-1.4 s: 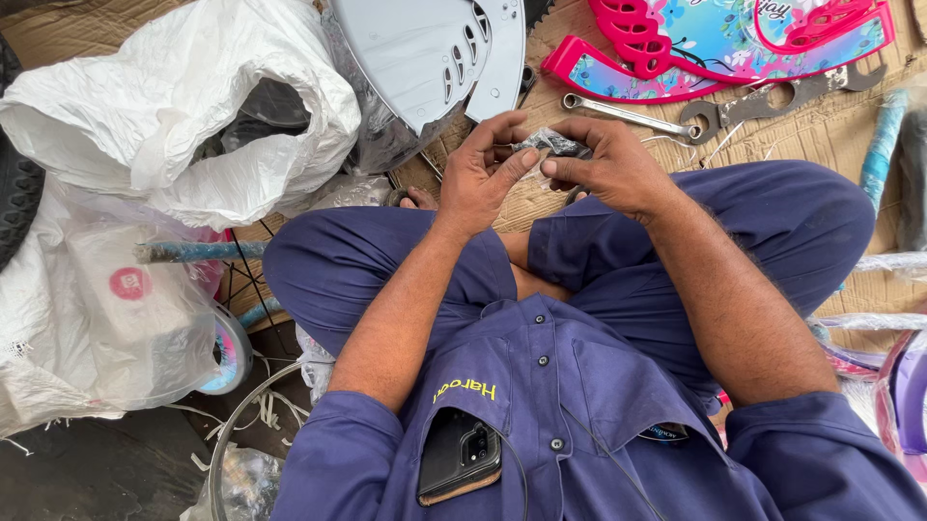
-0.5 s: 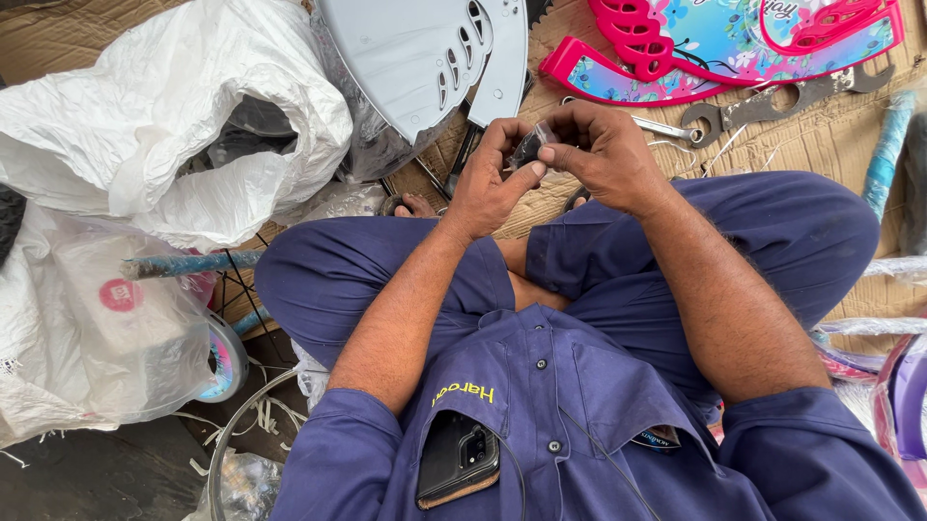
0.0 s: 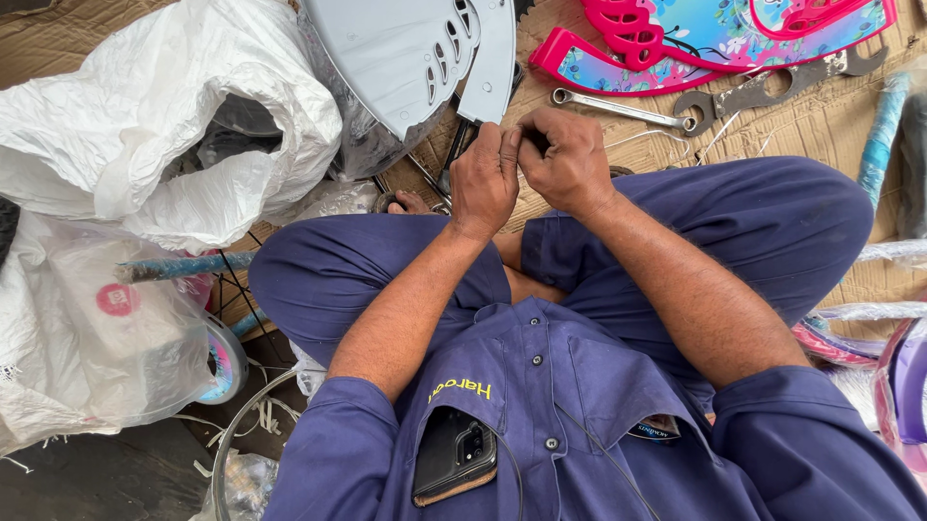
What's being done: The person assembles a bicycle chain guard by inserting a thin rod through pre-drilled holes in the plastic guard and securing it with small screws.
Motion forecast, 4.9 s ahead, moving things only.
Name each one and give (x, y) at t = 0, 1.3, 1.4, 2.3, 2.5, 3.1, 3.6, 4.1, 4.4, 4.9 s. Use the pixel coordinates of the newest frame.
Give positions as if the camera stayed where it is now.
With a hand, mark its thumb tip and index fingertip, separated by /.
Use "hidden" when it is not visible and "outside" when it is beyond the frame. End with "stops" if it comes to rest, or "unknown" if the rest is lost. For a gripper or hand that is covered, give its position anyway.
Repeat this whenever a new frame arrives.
small clear plastic packet: hidden (550, 125) (556, 125) (564, 134) (566, 130) (560, 132) (549, 136) (532, 133) (526, 130) (447, 171)
black clamps with small screws: (532, 139) (561, 129) (566, 126) (585, 130) (587, 126) (582, 124) (577, 131) (571, 134) (576, 135) (541, 131)
left hand: (517, 131)/(501, 147) (552, 160)/(552, 116) (549, 149)/(552, 119) (551, 156)/(557, 139) (549, 149)/(552, 134) (543, 142)/(549, 129) (542, 140)/(543, 128) (519, 124)/(516, 126) (502, 121)/(500, 124) (428, 157)/(442, 143)
right hand: (521, 136)/(527, 134) (573, 82)/(552, 102) (576, 84)/(551, 107) (600, 72)/(555, 111) (599, 73)/(555, 114) (574, 78)/(547, 113) (558, 94)/(546, 118) (555, 106)/(550, 115) (555, 107)/(551, 115) (546, 100)/(547, 118)

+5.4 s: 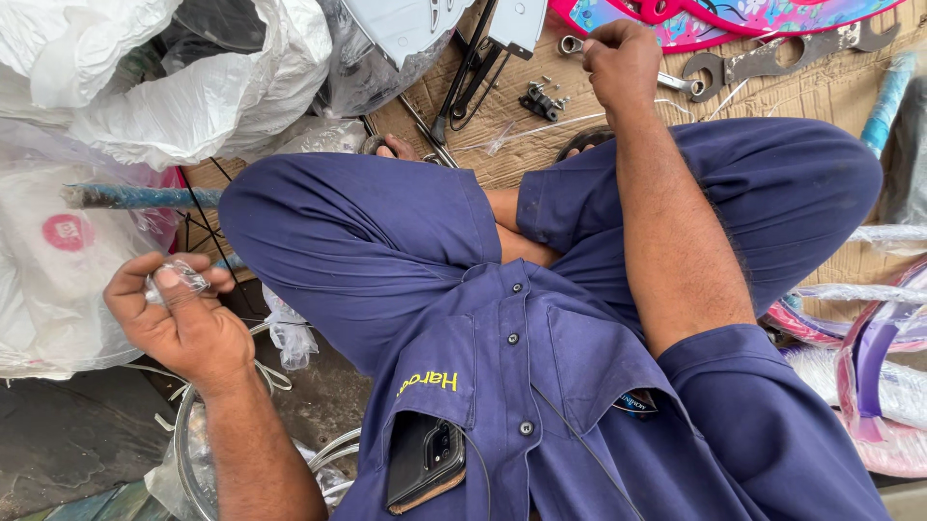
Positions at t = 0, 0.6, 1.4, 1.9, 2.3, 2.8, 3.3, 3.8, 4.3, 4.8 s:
grey chain guard with floral face: (519, 22) (519, 22) outside outside outside outside outside outside outside outside
grey chain guard: (406, 22) (406, 22) outside outside (406, 19) (397, 41) (422, 38) outside outside outside
left hand: (164, 274)/(158, 267) (218, 265)/(148, 268) (429, 89)/(405, 91) (447, 111)/(416, 96) outside outside outside outside (380, 63)/(353, 42) (391, 76)/(360, 55)
right hand: (588, 45)/(587, 43) (565, 73)/(571, 57) outside/(565, 6) outside/(737, 32) (562, 65)/(589, 71) (547, 132)/(545, 124) (570, 88)/(572, 90) outside (648, 2)/(662, 4) outside

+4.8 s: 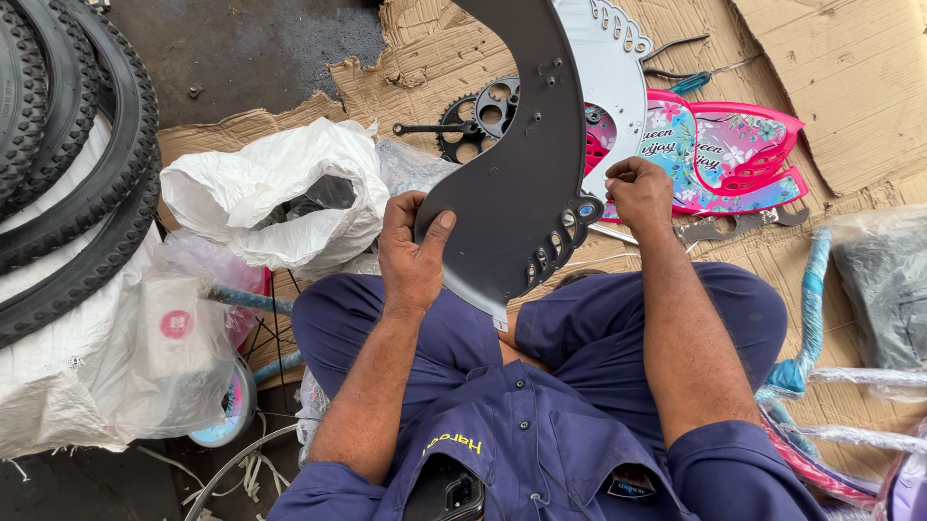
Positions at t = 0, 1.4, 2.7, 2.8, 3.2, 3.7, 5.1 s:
grey chain guard with floral face: (616, 80) (516, 208) stops
grey chain guard: (529, 152) (500, 204) (351, 190) (349, 186) (339, 220) (382, 261) (393, 287)
thin black hooked metal rod: hidden hidden (512, 235) (506, 234) (529, 228) (561, 262) (446, 329)
left hand: (452, 213)/(433, 201) (500, 211)/(506, 166) (361, 217)/(317, 201) (358, 210)/(310, 198) (343, 247)/(299, 226) (384, 278)/(363, 266) (394, 305)/(384, 271)
right hand: (611, 183)/(609, 176) (536, 200)/(527, 201) (488, 256)/(497, 252) (493, 255)/(504, 256) (509, 254)/(515, 245) (571, 251)/(569, 246) (466, 359)/(436, 307)

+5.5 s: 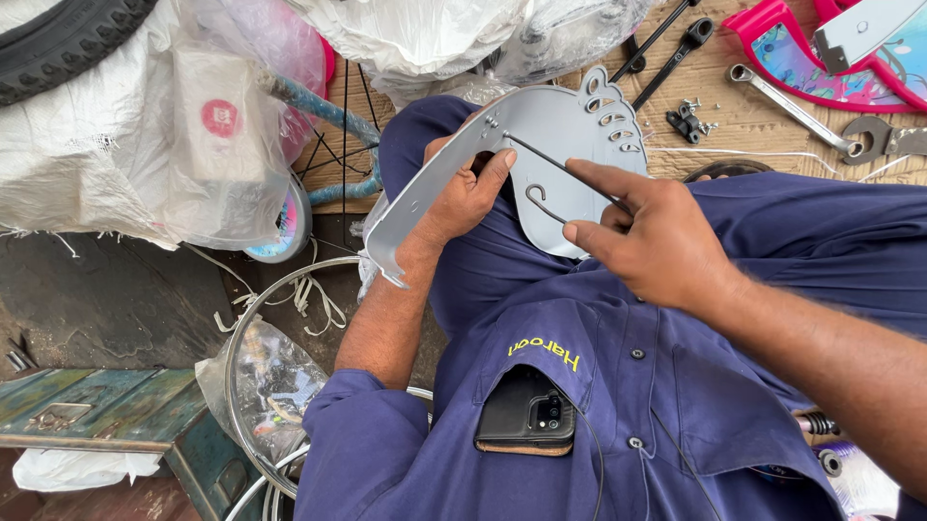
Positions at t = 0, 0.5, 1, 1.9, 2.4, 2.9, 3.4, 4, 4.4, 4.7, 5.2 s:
grey chain guard: (514, 127) (512, 111) (504, 103) (511, 107) (512, 110) (507, 109) (505, 115) (508, 111) (499, 111) (495, 117) (508, 117)
thin black hooked metal rod: (577, 195) (575, 189) (606, 189) (594, 184) (593, 170) (597, 177) (606, 175) (585, 161) (586, 166) stops
left hand: (514, 154)/(510, 108) (515, 139)/(512, 133) (518, 130)/(519, 130) (517, 131)/(513, 90) (519, 138)/(511, 81) (518, 130)/(513, 92) (509, 122)/(512, 95) (512, 123)/(507, 83) (512, 120)/(507, 79) (512, 123)/(507, 82) (515, 124)/(512, 76)
right hand: (575, 235)/(573, 163) (580, 236)/(574, 154) (628, 239)/(624, 156) (608, 237)/(602, 155) (588, 215)/(587, 144) (612, 214)/(593, 141) (628, 228)/(616, 145) (610, 216)/(592, 133) (609, 220)/(589, 140) (609, 220)/(590, 140) (585, 215)/(577, 141)

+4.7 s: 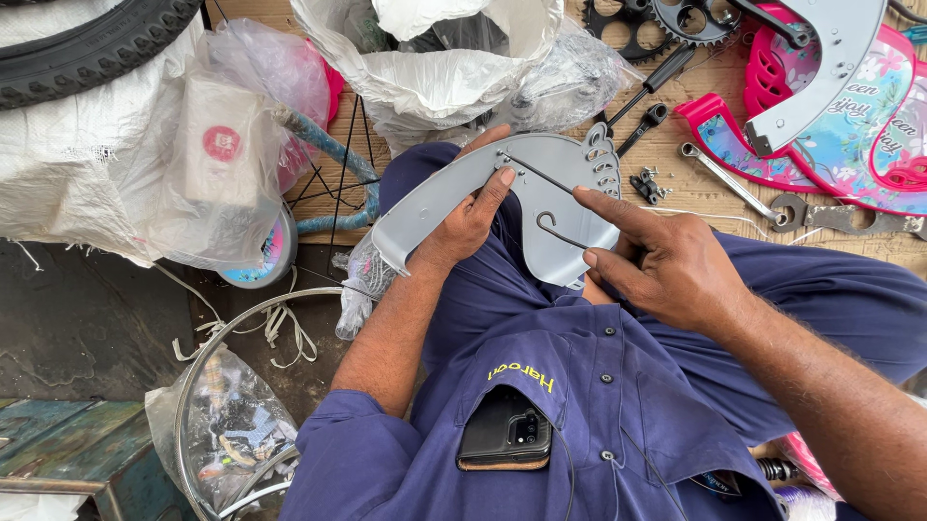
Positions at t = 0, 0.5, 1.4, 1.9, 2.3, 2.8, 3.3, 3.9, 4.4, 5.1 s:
grey chain guard with floral face: (840, 58) (840, 58) (840, 58) (840, 58) outside outside (686, 62) (589, 35) (543, 69) (551, 105)
grey chain guard: (519, 159) (524, 162) (591, 154) (633, 58) (593, 50) (653, 130) stops
thin black hooked metal rod: (574, 213) (572, 218) (604, 216) (814, 137) (851, 101) (838, 76) (780, 173) (629, 229) (647, 247) (622, 249)
left hand: (511, 171)/(508, 137) (514, 173)/(514, 132) (539, 161)/(534, 126) (554, 52)/(548, 31) (542, 72)/(532, 66) (602, 169)/(597, 147) (629, 80)/(652, 84) (583, 72)/(665, 101) (519, 138)/(598, 143) (526, 134)/(593, 144)
right hand: (593, 262)/(579, 192) (571, 257)/(567, 192) (609, 261)/(600, 183) (784, 171)/(787, 160) (810, 99)/(826, 118) (786, 86)/(812, 93) (695, 233)/(742, 259) (661, 290)/(641, 290) (718, 288)/(695, 286) (632, 282)/(631, 245)

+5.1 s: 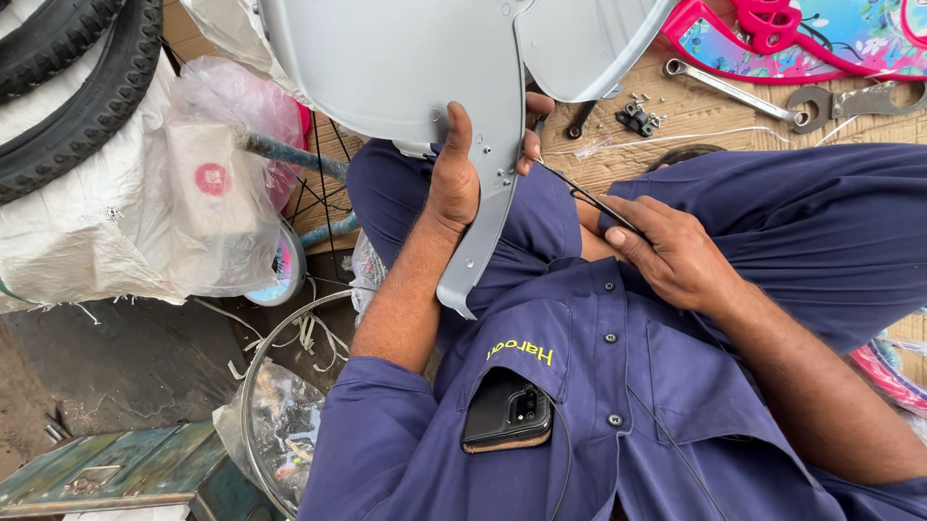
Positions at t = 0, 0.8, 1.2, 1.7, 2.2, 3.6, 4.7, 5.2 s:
grey chain guard with floral face: (456, 72) (435, 89) (447, 95) (459, 91) (432, 82) (440, 81) (503, 72) (502, 75)
thin black hooked metal rod: (591, 200) (574, 214) (545, 222) (548, 189) (548, 157) (544, 162) (592, 178) (590, 179)
left hand: (443, 110)/(530, 95) (449, 108)/(517, 90) (480, 125)/(513, 111) (485, 101)/(491, 110) (436, 101)/(467, 84) (477, 93)/(489, 91) (526, 98)/(530, 126) (527, 100)/(522, 143)
right hand: (609, 233)/(600, 194) (593, 258)/(580, 191) (571, 268)/(555, 208) (613, 240)/(575, 195) (592, 216)/(558, 164) (561, 211)/(558, 148) (611, 221)/(601, 159) (610, 221)/(598, 159)

